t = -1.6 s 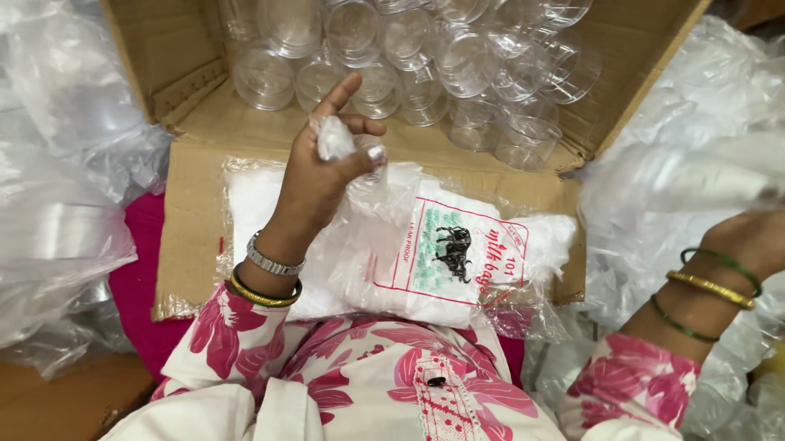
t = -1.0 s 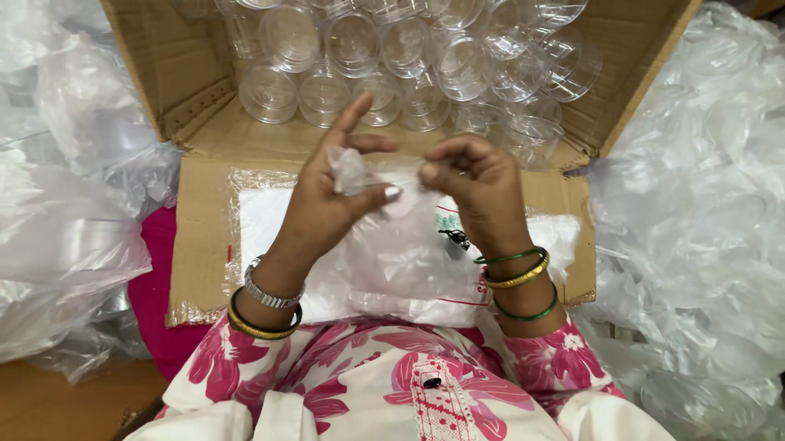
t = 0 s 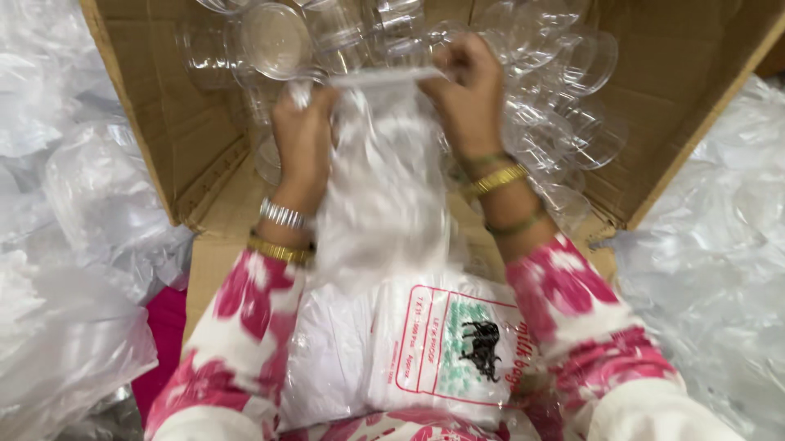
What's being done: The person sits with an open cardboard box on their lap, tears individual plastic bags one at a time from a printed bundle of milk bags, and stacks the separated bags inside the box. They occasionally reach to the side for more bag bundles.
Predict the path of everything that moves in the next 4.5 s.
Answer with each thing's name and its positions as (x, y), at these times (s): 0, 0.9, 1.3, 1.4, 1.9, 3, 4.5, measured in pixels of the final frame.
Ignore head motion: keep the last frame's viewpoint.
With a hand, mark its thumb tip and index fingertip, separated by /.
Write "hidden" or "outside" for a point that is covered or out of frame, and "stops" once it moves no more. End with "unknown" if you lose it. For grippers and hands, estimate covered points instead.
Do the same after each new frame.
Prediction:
small bunch of thin plastic bags: (368, 220) (370, 248) (379, 331) (379, 335) (400, 343) (411, 354) (331, 327)
thin translucent plastic bag: (386, 159) (383, 167) (439, 334) (442, 368) outside hidden hidden
clear plastic jar: hidden (383, 160) (432, 307) (443, 410) outside hidden hidden
thin translucent plastic bag: hidden hidden hidden hidden hidden (426, 328) (446, 311)
left hand: (332, 99)/(328, 102) (335, 152)/(349, 152) (401, 235)/(406, 253) (410, 246)/(411, 269) (398, 262)/(409, 231) (389, 248)/(401, 274) (443, 280)/(442, 263)
right hand: (426, 82)/(441, 58) (426, 126)/(425, 92) (480, 256)/(455, 248) (503, 293)/(482, 292) outside (467, 260)/(457, 267) (584, 308)/(564, 304)

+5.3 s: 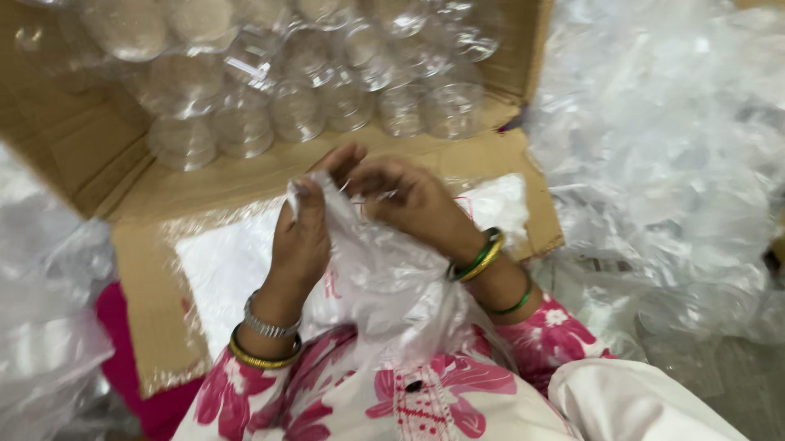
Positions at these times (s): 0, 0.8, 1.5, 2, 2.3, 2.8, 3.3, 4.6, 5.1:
small bunch of thin plastic bags: (380, 269) (339, 257) (337, 264) (307, 186) (301, 177) (328, 248) (345, 254) (406, 241) (422, 203)
thin translucent plastic bag: hidden (339, 225) (335, 228) (296, 136) (287, 126) (343, 195) (490, 181) hidden hidden
clear plastic jar: hidden hidden hidden (261, 68) (269, 74) (342, 164) (466, 211) hidden hidden
thin translucent plastic bag: hidden hidden hidden hidden hidden hidden hidden (442, 193) (427, 120)
clear plastic jar: (451, 110) (451, 110) (451, 110) (451, 110) (451, 110) (451, 110) (451, 110) (451, 110) (431, 116)
left hand: (300, 181)/(344, 149) (303, 188)/(290, 188) (284, 162)/(295, 173) (246, 94)/(224, 71) (258, 101)/(249, 90) (294, 136)/(302, 142) (303, 167)/(307, 171) (388, 170)/(394, 180) (419, 140)/(421, 149)
right hand: (390, 179)/(376, 167) (351, 160)/(350, 158) (346, 131)/(341, 152) (313, 89)/(315, 78) (301, 84)/(294, 86) (356, 125)/(352, 121) (585, 102)/(572, 132) (507, 135)/(501, 141) (468, 113)/(456, 94)

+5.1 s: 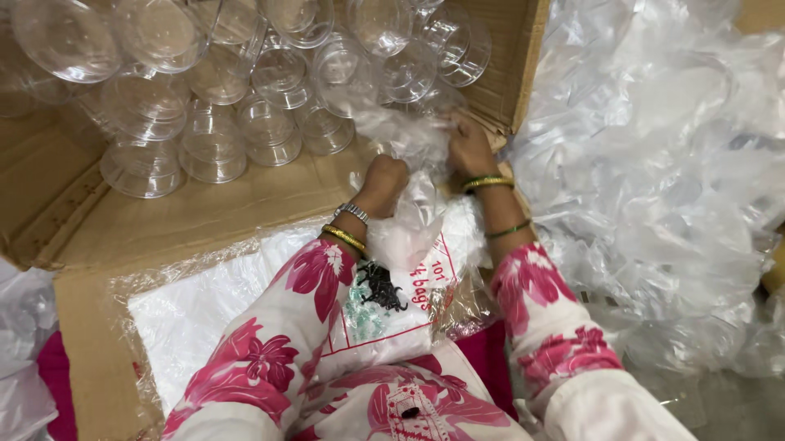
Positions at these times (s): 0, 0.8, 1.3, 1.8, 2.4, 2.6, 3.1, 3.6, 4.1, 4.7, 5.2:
small bunch of thin plastic bags: (405, 227) (333, 313) (362, 246) (368, 260) (381, 249) (378, 200) (370, 191) (376, 240) (364, 215) (359, 224) (293, 237)
thin translucent plastic bag: (411, 141) (416, 243) (595, 129) hidden hidden hidden hidden hidden hidden hidden hidden
clear plastic jar: (415, 137) (416, 247) (569, 143) hidden hidden hidden hidden hidden hidden hidden hidden
thin translucent plastic bag: hidden hidden hidden hidden (392, 195) (385, 146) (354, 141) (390, 188) (422, 286) hidden hidden
clear plastic jar: (382, 133) (382, 133) (382, 133) (382, 133) (382, 133) (373, 131) (352, 128) (389, 167) (426, 323) hidden hidden
left hand: (402, 161)/(405, 170) (361, 195)/(370, 208) (359, 221)/(350, 189) (356, 231)/(338, 171) (329, 164)/(332, 178) (333, 122)/(340, 127) (319, 131)/(328, 128) (350, 155)/(353, 145) (357, 205)/(354, 220) (277, 190)/(302, 135) (227, 193)/(232, 139)
right hand: (454, 135)/(441, 114) (445, 214)/(400, 210) (718, 85)/(699, 94) (408, 187)/(404, 187) (428, 107)/(422, 110) (398, 56)/(397, 45) (376, 97)/(372, 76) (415, 150)/(406, 124) (493, 225)/(483, 250) (499, 115)/(473, 112) (305, 205)/(292, 185)

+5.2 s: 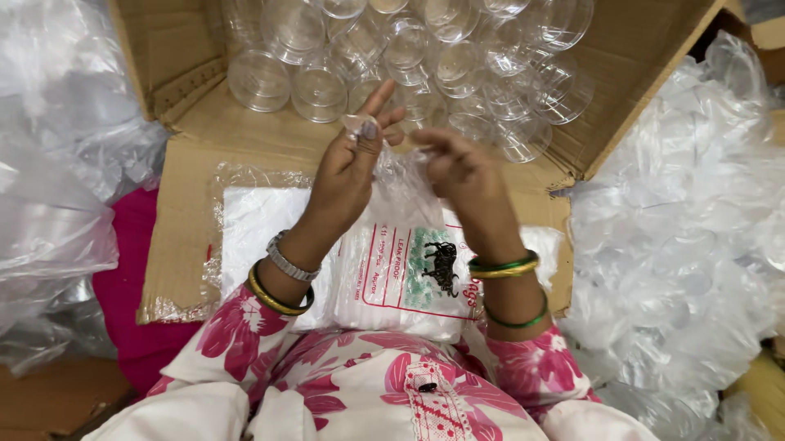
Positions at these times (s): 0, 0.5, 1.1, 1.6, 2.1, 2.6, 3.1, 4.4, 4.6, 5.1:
printed pack of milk bags: (417, 269) (417, 269) (417, 269) (417, 269) (417, 269) (417, 269) (417, 269) (329, 262) (346, 268) (326, 277)
small bunch of thin plastic bags: (399, 184) (390, 178) (379, 161) (367, 81) (389, 119) (476, 214) hidden hidden hidden hidden
thick bundle of white plastic bags: (537, 251) (537, 251) (537, 251) (537, 251) (537, 251) (537, 251) (537, 251) (567, 256) (560, 227) (371, 202)
clear plastic jar: hidden hidden hidden (369, 70) (398, 115) (483, 201) hidden hidden hidden hidden
left hand: (372, 123)/(384, 83) (350, 120)/(362, 134) (344, 105)/(354, 132) (349, 49)/(345, 36) (374, 70)/(373, 83) (474, 193)/(473, 191) (421, 244)/(421, 203) (320, 237)/(331, 200) (375, 237)/(369, 220) (362, 169)/(372, 150)
right hand: (429, 159)/(419, 140) (431, 127)/(421, 147) (424, 95)/(411, 121) (383, 70)/(380, 72) (437, 78)/(439, 94) (618, 200)/(591, 200) (742, 238)/(742, 238) (610, 279)/(639, 259) (575, 271)/(614, 266) (394, 327)/(381, 315)

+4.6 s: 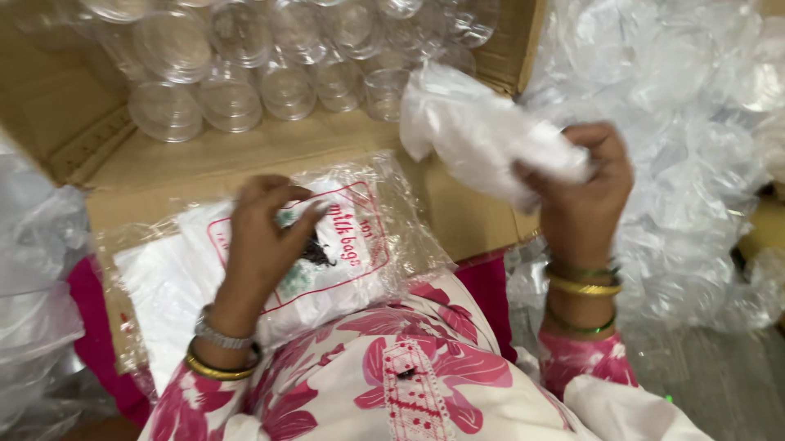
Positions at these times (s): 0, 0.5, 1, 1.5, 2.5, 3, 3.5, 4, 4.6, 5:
printed pack of milk bags: (300, 251) (264, 267) stops
thick bundle of white plastic bags: (485, 135) (296, 178) (331, 173) (324, 190) (319, 174) (306, 178) (293, 168) (292, 189) (269, 194) (282, 184)
left hand: (324, 214)/(316, 200) (273, 151)/(283, 130) (275, 143)/(301, 123) (256, 148)/(298, 138) (290, 139)/(280, 101) (287, 142)/(268, 104) (273, 149)/(252, 111) (292, 166)/(278, 122) (248, 145)/(223, 93) (259, 150)/(236, 103)
right hand: (516, 173)/(550, 153) (366, 290)/(345, 281) (337, 183)/(351, 130) (331, 154)/(337, 128) (354, 121)/(352, 95) (367, 63)/(354, 45) (260, 194)/outside (334, 90)/(340, 83) (346, 180)/(339, 160) (298, 198)/(298, 153)

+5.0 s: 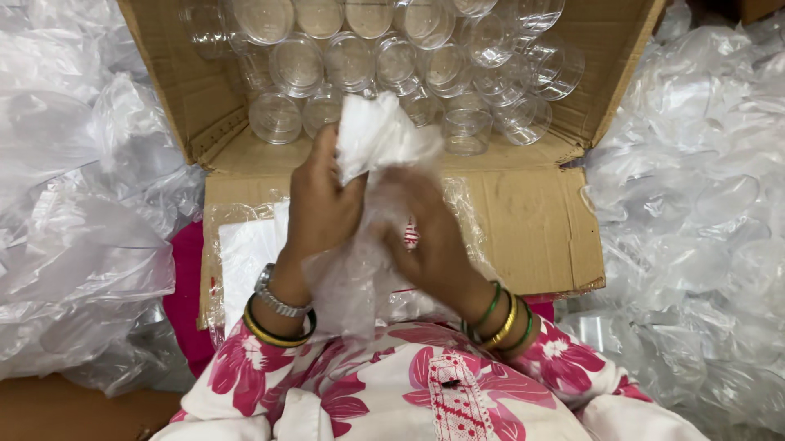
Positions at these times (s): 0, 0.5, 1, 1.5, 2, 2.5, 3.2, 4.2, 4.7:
thick bundle of white plastic bags: (374, 196) (408, 213) (482, 168) (357, 236) (339, 241) (373, 236) (377, 231) (372, 221) (351, 245)
left hand: (361, 164)/(355, 124) (409, 211)/(393, 144) (336, 224)/(330, 204) (323, 170)/(345, 165) (314, 197)/(318, 182) (354, 201)/(352, 168) (375, 203)/(396, 195) (370, 186)/(372, 170) (346, 183)/(337, 157)
right hand: (391, 210)/(398, 172) (416, 195)/(414, 154) (543, 111)/(541, 109) (372, 328)/(357, 315) (372, 327)/(344, 325) (429, 164)/(404, 156) (374, 226)/(385, 208) (390, 224)/(393, 203) (359, 258)/(360, 236)

